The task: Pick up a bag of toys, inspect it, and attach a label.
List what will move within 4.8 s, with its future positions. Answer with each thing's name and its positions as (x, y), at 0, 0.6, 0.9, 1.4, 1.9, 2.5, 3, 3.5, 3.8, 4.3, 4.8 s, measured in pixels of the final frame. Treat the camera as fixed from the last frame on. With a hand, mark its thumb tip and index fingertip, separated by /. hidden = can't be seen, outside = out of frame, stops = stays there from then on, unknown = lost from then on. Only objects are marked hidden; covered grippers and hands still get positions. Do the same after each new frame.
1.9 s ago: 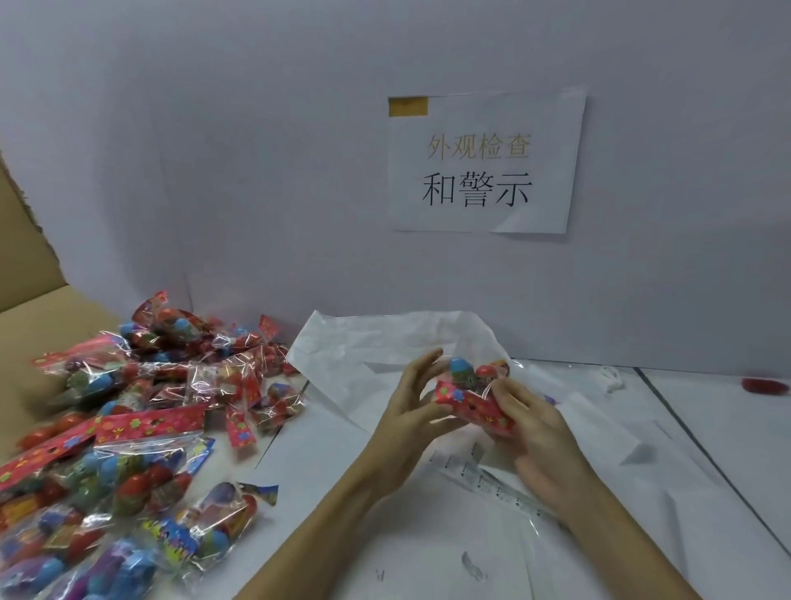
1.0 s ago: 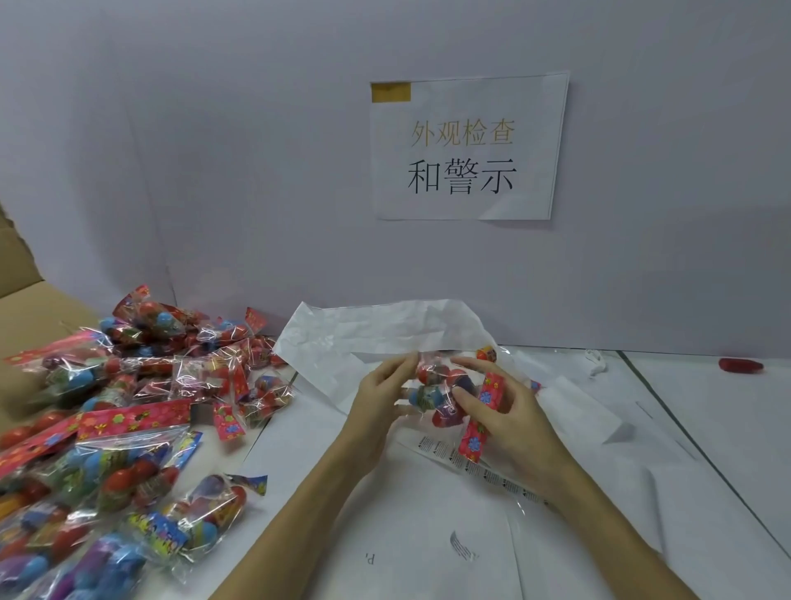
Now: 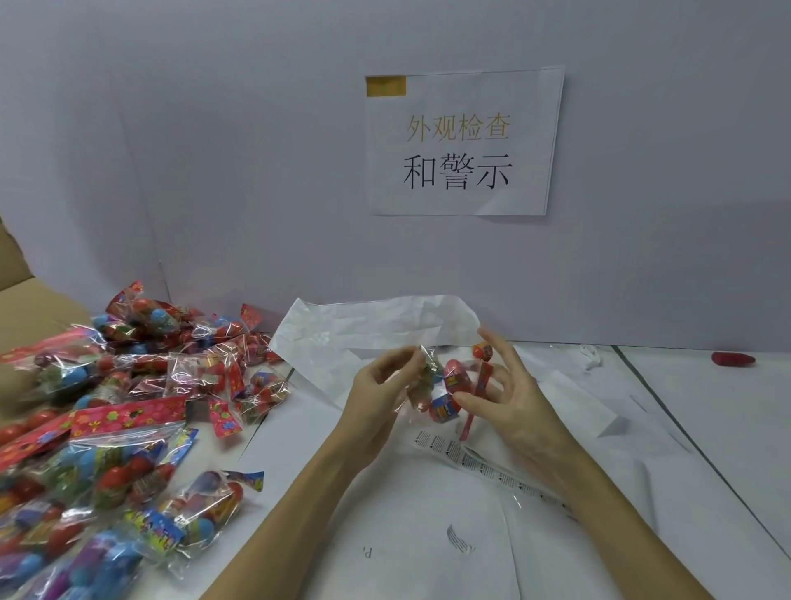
clear bag of toy eggs with red header: (447, 388) (442, 387) (448, 377) (450, 382) (438, 369) (418, 384) (439, 365) (456, 396) (443, 375) (402, 349) (408, 361)
left hand: (422, 355)/(427, 353) (422, 357)/(419, 359) (410, 362)/(419, 365) (420, 354)/(436, 369) (418, 346)/(410, 331) (417, 347)/(427, 355) (417, 349)/(423, 358) (434, 364)/(438, 374) (411, 357)/(424, 369) (398, 352)/(403, 337) (441, 420)/(436, 380)
right hand: (452, 400)/(473, 333) (473, 360)/(457, 361) (465, 370)/(458, 378) (481, 358)/(471, 370) (448, 378)/(442, 367) (448, 380)/(436, 384) (463, 389)/(452, 387) (481, 361)/(473, 364) (466, 368)/(465, 360) (474, 386)/(461, 380) (463, 422)/(450, 405)

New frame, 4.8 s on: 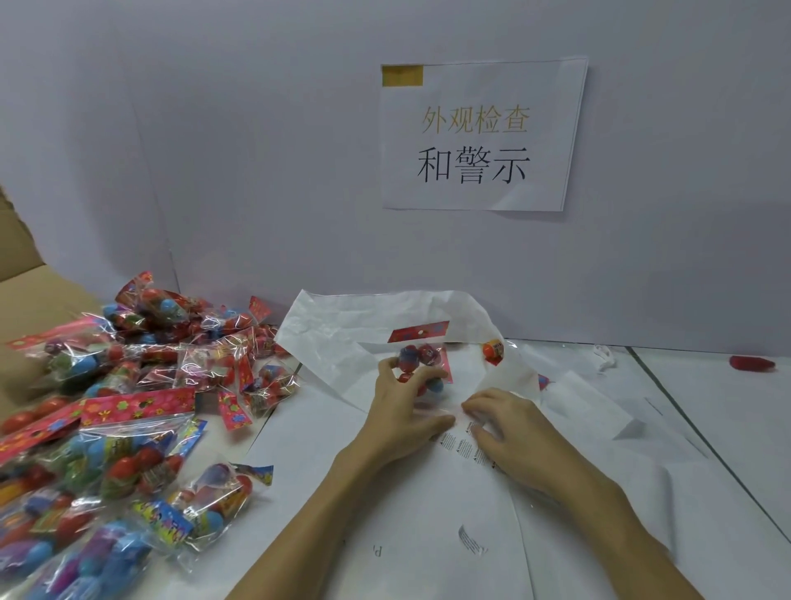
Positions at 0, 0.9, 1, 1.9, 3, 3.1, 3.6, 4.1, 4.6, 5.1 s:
clear bag of toy eggs with red header: (419, 358) (430, 361) (431, 361) (431, 361) (417, 347) (413, 338) (452, 349) (458, 347) (454, 349) (453, 351)
small white printed label: hidden hidden hidden (473, 419) (472, 388) (469, 376) (497, 350) (479, 365) (467, 374) (470, 379)
strip of white printed labels: (482, 455) (491, 459) (490, 459) (490, 459) (494, 461) stops
left hand: (452, 418)/(447, 378) (452, 403)/(451, 398) (452, 402)/(450, 398) (451, 399)/(447, 396) (455, 388)/(448, 379) (435, 361)/(441, 363) (469, 385)/(426, 319) (455, 376)/(429, 325) (454, 359)/(426, 328) (475, 372)/(424, 324)
right hand: (475, 421)/(461, 403) (468, 428)/(464, 400) (469, 427)/(465, 403) (467, 426)/(469, 409) (474, 394)/(471, 393) (483, 376)/(481, 377) (510, 348)/(513, 323) (487, 361)/(507, 330) (476, 370)/(498, 333) (476, 371)/(499, 332)

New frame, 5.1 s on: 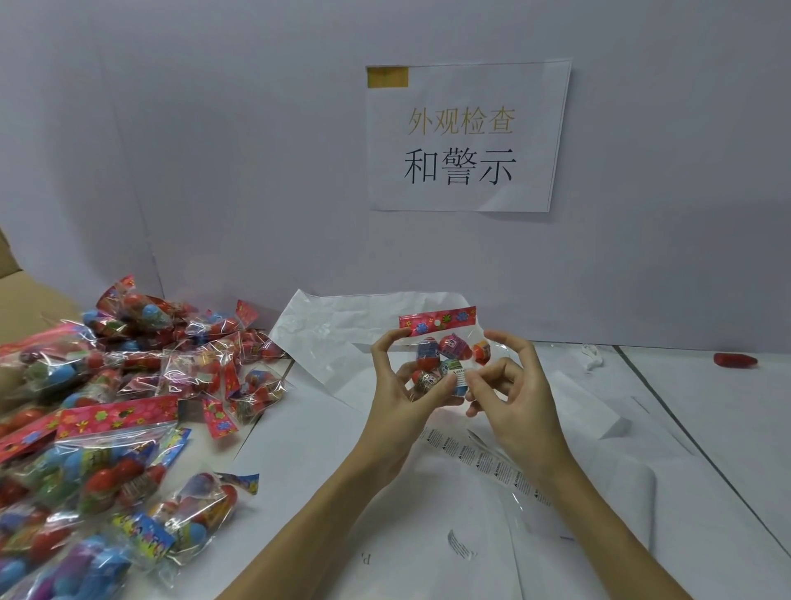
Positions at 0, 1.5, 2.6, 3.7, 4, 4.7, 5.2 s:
clear bag of toy eggs with red header: (441, 354) (428, 377) (462, 368) (476, 360) hidden hidden hidden
clear bag of toy eggs with red header: (252, 396) (252, 396) (252, 396) (252, 396) (252, 396) (233, 401) (357, 380)
small white printed label: (459, 381) (434, 400) hidden hidden hidden hidden hidden
left hand: (463, 374)/(411, 326) (433, 355)/(417, 356) (426, 354)/(433, 345) (354, 335)/(382, 332) (358, 340)/(403, 355) (293, 394)/(272, 359) (380, 392)/(404, 335)
right hand: (465, 373)/(486, 333) (443, 385)/(444, 385) (458, 378)/(452, 366) (500, 356)/(477, 348) (679, 324)/(680, 289) (523, 350)/(489, 350) (486, 365)/(452, 366)

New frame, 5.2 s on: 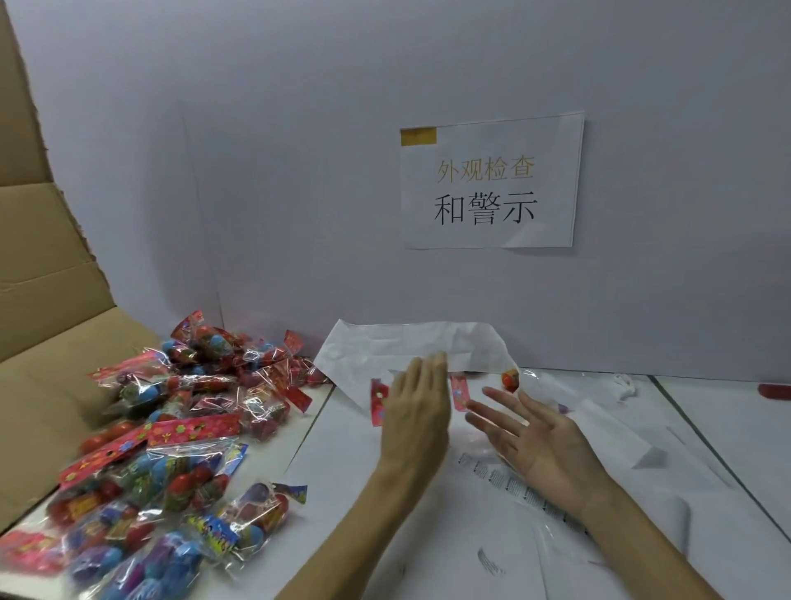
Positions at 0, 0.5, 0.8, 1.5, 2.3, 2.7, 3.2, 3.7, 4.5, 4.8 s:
clear bag of toy eggs with red header: (393, 402) (485, 415) (480, 422) (472, 436) (479, 410) (469, 414) (476, 410) (487, 418) (475, 398) (452, 410)
left hand: (414, 415)/(435, 363) (481, 407)/(452, 358) (454, 389)/(462, 397) (449, 386)/(459, 394) (471, 403)/(463, 386) (445, 377)/(452, 384) (472, 403)/(473, 400) (473, 395)/(490, 411) (475, 393)/(435, 371) (451, 387)/(456, 396)
right hand: (512, 391)/(480, 392) (502, 394)/(487, 389) (508, 391)/(482, 395) (499, 398)/(479, 399) (504, 397)/(491, 377) (510, 390)/(482, 396) (492, 404)/(482, 400) (513, 394)/(514, 370) (494, 402)/(471, 399) (477, 417)/(455, 420)

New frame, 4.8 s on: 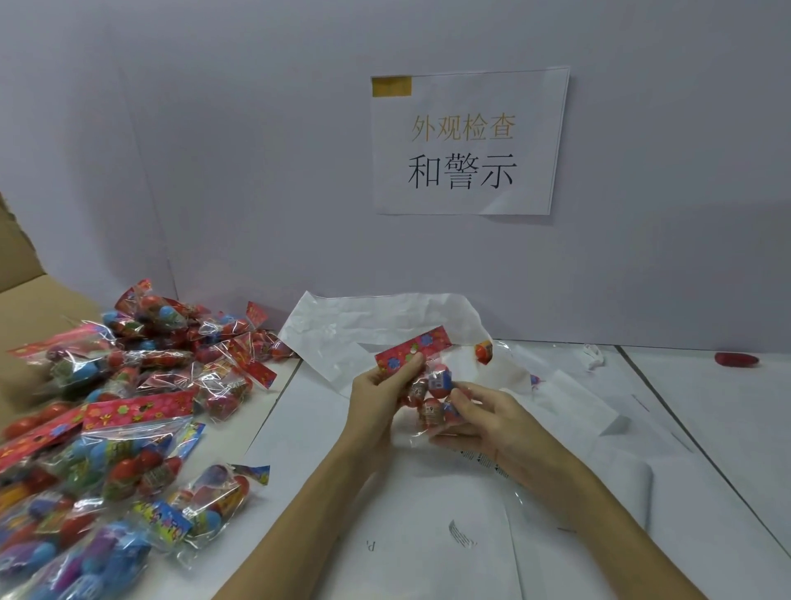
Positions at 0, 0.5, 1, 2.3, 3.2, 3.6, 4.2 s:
clear bag of toy eggs with red header: (425, 384) (434, 366) (443, 360) (380, 341) (397, 354) (395, 352) (421, 365)
small white printed label: hidden hidden hidden (425, 426) (434, 428) (443, 391) (452, 376)
left hand: (424, 360)/(429, 369) (430, 354)/(444, 364) (446, 377)/(445, 361) (394, 350)/(382, 339) (403, 361)/(395, 353) (403, 361)/(397, 348) (433, 371)/(433, 363)
right hand: (450, 390)/(427, 393) (461, 378)/(443, 376) (478, 377)/(453, 370) (433, 417)/(432, 390) (438, 423)/(431, 411) (453, 392)/(451, 390) (464, 374)/(468, 347)

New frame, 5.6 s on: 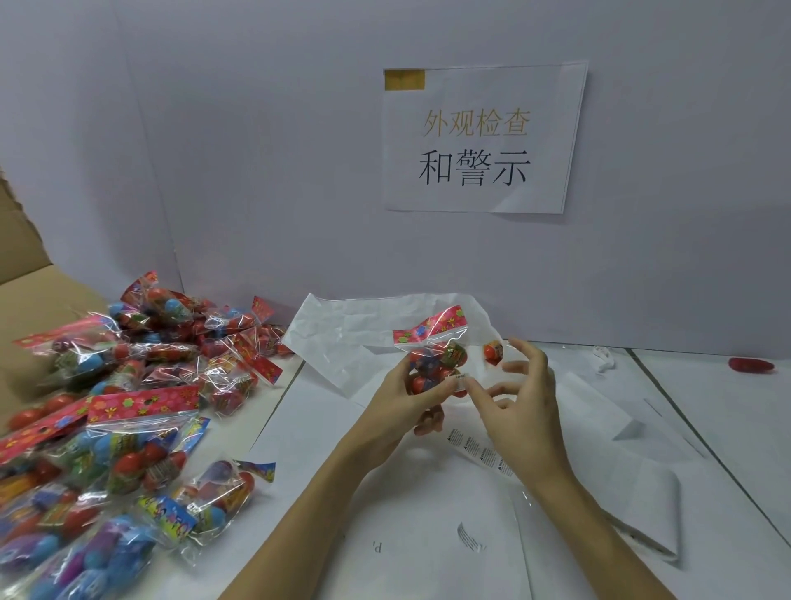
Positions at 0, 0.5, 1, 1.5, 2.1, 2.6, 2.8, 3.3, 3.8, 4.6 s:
clear bag of toy eggs with red header: (434, 355) (439, 349) (426, 384) (466, 370) (451, 361) (459, 352) (434, 363) (473, 353) hidden hidden
small white printed label: (460, 385) (468, 378) (438, 404) (452, 399) (447, 388) hidden hidden hidden hidden hidden
left hand: (461, 379)/(445, 356) (463, 368)/(454, 354) (424, 348)/(422, 350) (446, 360)/(459, 373) (439, 356)/(442, 349) (422, 341)/(419, 341) (413, 343)/(429, 347) (383, 336)/(418, 360) (394, 345)/(418, 373) (283, 364)/(280, 330)
right hand: (466, 378)/(507, 339) (477, 372)/(469, 377) (449, 389)/(445, 400) (484, 358)/(480, 358) (503, 357)/(503, 358) (485, 371)/(466, 364) (465, 384)/(455, 374) (511, 355)/(486, 357) (591, 338)/(556, 324) (490, 369)/(459, 377)

